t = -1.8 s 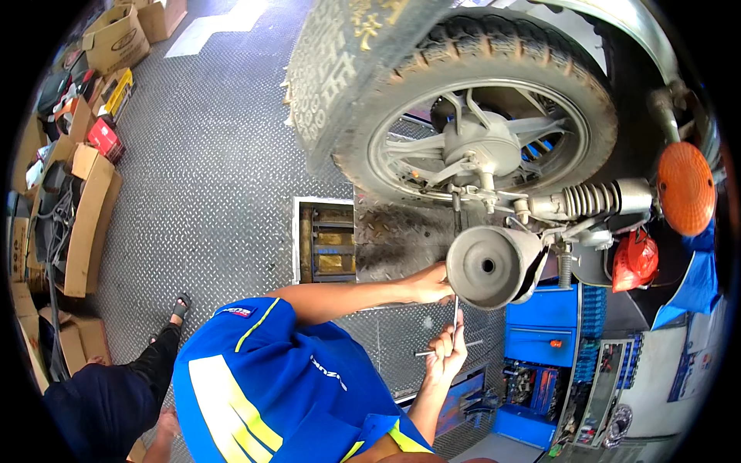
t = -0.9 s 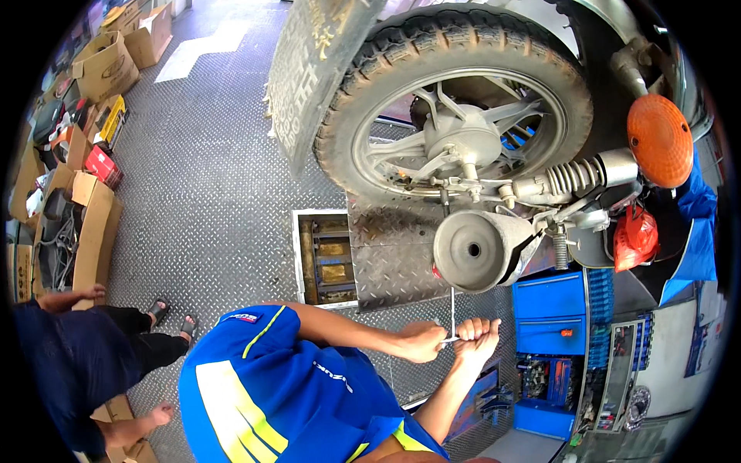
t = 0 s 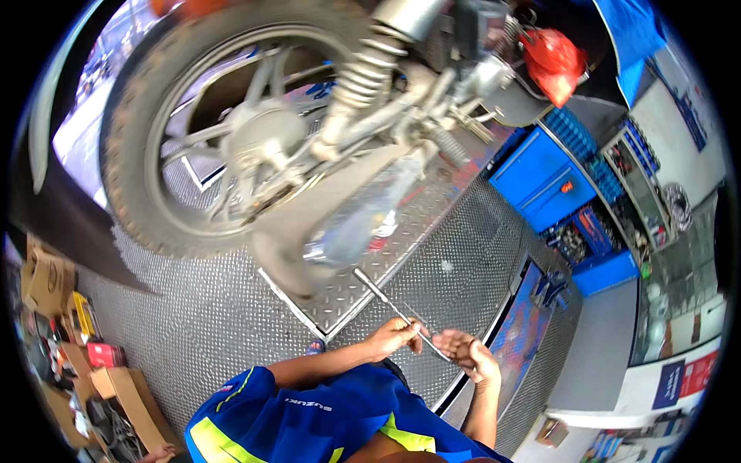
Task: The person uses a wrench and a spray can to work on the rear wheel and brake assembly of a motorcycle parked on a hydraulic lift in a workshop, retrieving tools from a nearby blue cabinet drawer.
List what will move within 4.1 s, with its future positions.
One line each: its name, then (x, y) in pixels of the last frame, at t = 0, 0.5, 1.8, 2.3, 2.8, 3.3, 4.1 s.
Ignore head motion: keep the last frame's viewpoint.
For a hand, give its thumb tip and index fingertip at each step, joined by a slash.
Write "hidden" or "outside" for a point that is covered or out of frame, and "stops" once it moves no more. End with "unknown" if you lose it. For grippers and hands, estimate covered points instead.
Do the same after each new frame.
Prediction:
metal T-handle socket wrench: (402, 316) (477, 216) hidden hidden hidden hidden hidden
left hand: (419, 325)/(427, 334) (461, 266)/(457, 270) (522, 183)/(518, 188) (505, 154)/(505, 160) (492, 137)/(491, 146) (494, 141)/(487, 150) (489, 151)/(486, 155)
right hand: (478, 339)/(446, 333) (485, 252)/(484, 255) (535, 215)/(534, 219) (548, 128)/(550, 130) (548, 131)/(550, 136) stops

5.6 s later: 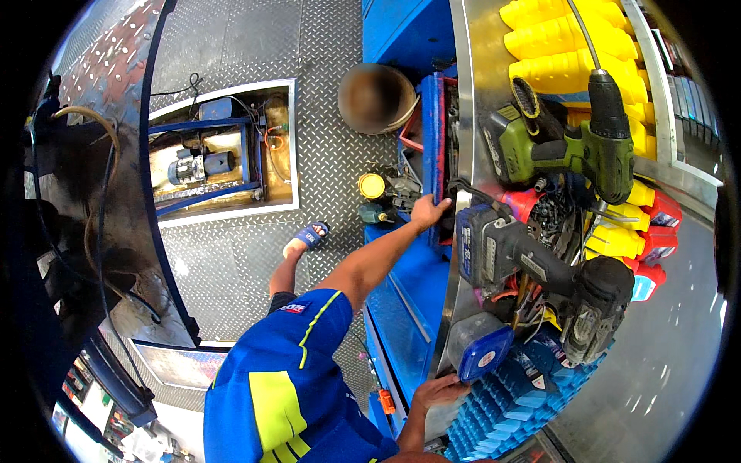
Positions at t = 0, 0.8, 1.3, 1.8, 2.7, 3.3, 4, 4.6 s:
blue and red drawer of wrenches and hand tools: (439, 162) (402, 164) stops
offset ring wrench: hidden hidden hidden hidden hidden (373, 123) (262, 248) (184, 374)
left hand: (449, 201)/(435, 202) (367, 206)/(355, 201) (388, 164)/(377, 160) (393, 171)/(380, 166) (388, 149)/(376, 152) (379, 125)/(375, 127) (365, 289)/(363, 283) (191, 389)/(194, 391)
right hand: (457, 375)/(466, 379) (456, 372)/(458, 375) (456, 371)/(456, 375) (456, 369)/(458, 374) (455, 369)/(456, 375) (456, 368)/(456, 372) (465, 363)/(467, 363) (188, 365)/(192, 366)

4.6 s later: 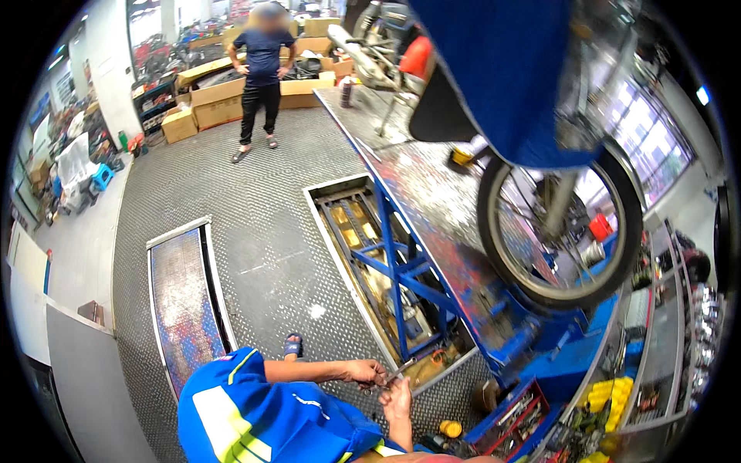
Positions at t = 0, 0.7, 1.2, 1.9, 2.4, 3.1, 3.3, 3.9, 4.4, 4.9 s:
offset ring wrench: (393, 375) (262, 177) (286, 98) (335, 60) (349, 49) (352, 49) (352, 47) (352, 44) (353, 43) (357, 60)
left hand: (386, 385)/(378, 387) (258, 187)/(259, 197) (246, 144)/(241, 142) (321, 75)/(321, 78) (342, 68)/(345, 74) (348, 67)/(347, 70) (348, 65)/(348, 68) (350, 57)/(351, 59) (354, 50)/(353, 56) (355, 77)/(354, 83)
right hand: (408, 379)/(392, 379) (276, 184)/(270, 185) (291, 101)/(288, 105) (349, 74)/(350, 74) (357, 63)/(357, 65) (362, 66)/(361, 67) (360, 64)/(360, 66) (363, 66)/(362, 68) (365, 72)/(362, 72) (366, 81)/(363, 82)

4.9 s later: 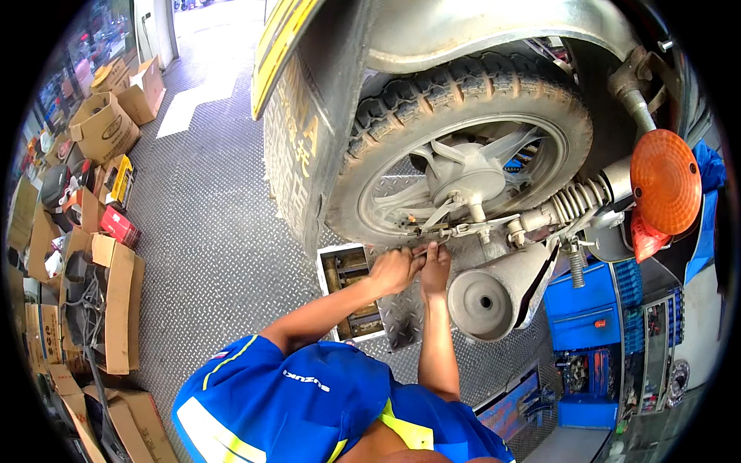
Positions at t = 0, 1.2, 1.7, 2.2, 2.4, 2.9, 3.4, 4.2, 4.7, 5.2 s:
offset ring wrench: (424, 249) (428, 252) (446, 247) (436, 288) (436, 288) (436, 288) (436, 288) (440, 279) (442, 276) (420, 268)
left hand: (419, 263)/(403, 266) (251, 351)/(252, 356) (262, 328)/(263, 334) (256, 349)/(258, 355) (256, 350)/(258, 355) (257, 337)/(261, 341) (256, 341)/(259, 346) stops
right hand: (433, 244)/(425, 249) (451, 240)/(443, 242) (444, 241)/(445, 247) (447, 247)/(442, 255) (460, 234)/(448, 239) (457, 232)/(450, 237) (460, 230)/(453, 233) (462, 248)/(463, 248) (440, 273)/(453, 277) (438, 252)/(433, 258)

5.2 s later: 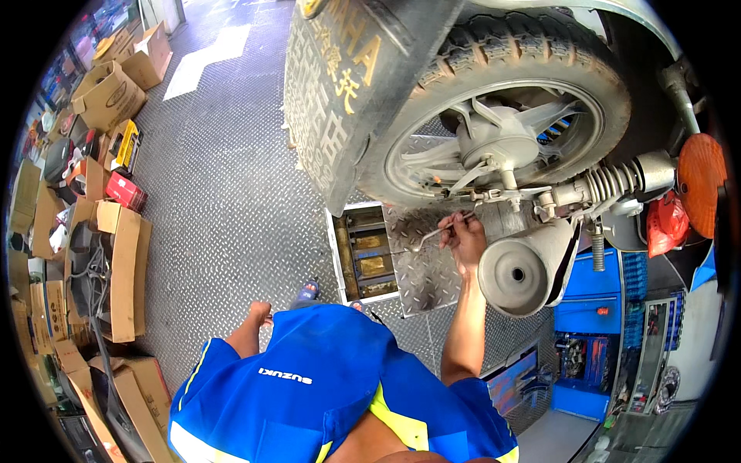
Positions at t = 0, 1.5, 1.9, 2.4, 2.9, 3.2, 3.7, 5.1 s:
offset ring wrench: (440, 230) (475, 207) (451, 219) (396, 251) (363, 252) (371, 249) (365, 253) (386, 254)
left hand: (268, 306)/(269, 310) (269, 301)/(272, 306) (274, 299)/(276, 304) (366, 261)/(358, 254) (372, 261)/(360, 274) (379, 259)/(363, 271) (368, 263)/(355, 273) (384, 264)/(370, 271)
right hand: (459, 215)/(453, 220) (484, 200)/(477, 201) (465, 202)/(460, 206) (409, 239)/(397, 247) (510, 265)/(540, 269) (514, 261)/(522, 260) (475, 262)/(485, 253) (438, 283)/(472, 284)

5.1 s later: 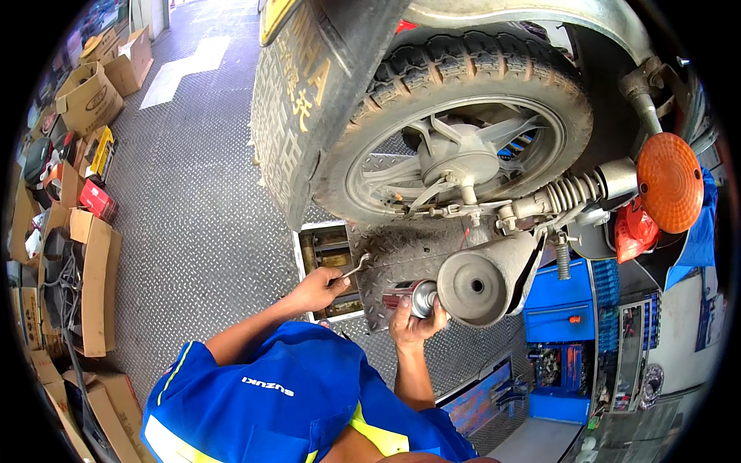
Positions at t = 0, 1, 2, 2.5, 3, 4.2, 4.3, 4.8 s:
offset ring wrench: (350, 272) (344, 272) (401, 278) (402, 237) (428, 228) (412, 234) (416, 235) (429, 229)
left hand: (347, 281)/(334, 289) (342, 282)/(330, 287) (392, 284)/(386, 281) (307, 259)/(299, 243) (273, 277)/(264, 265) (234, 304)/(233, 302) (233, 307)/(232, 304) (239, 298)/(240, 299)
right hand: (401, 299)/(434, 299) (402, 296)/(436, 292) (412, 281)/(408, 279) (430, 226)/(420, 229) (442, 220)/(433, 219) (440, 223)/(431, 226) (441, 222)/(433, 225) (426, 229)/(423, 236)

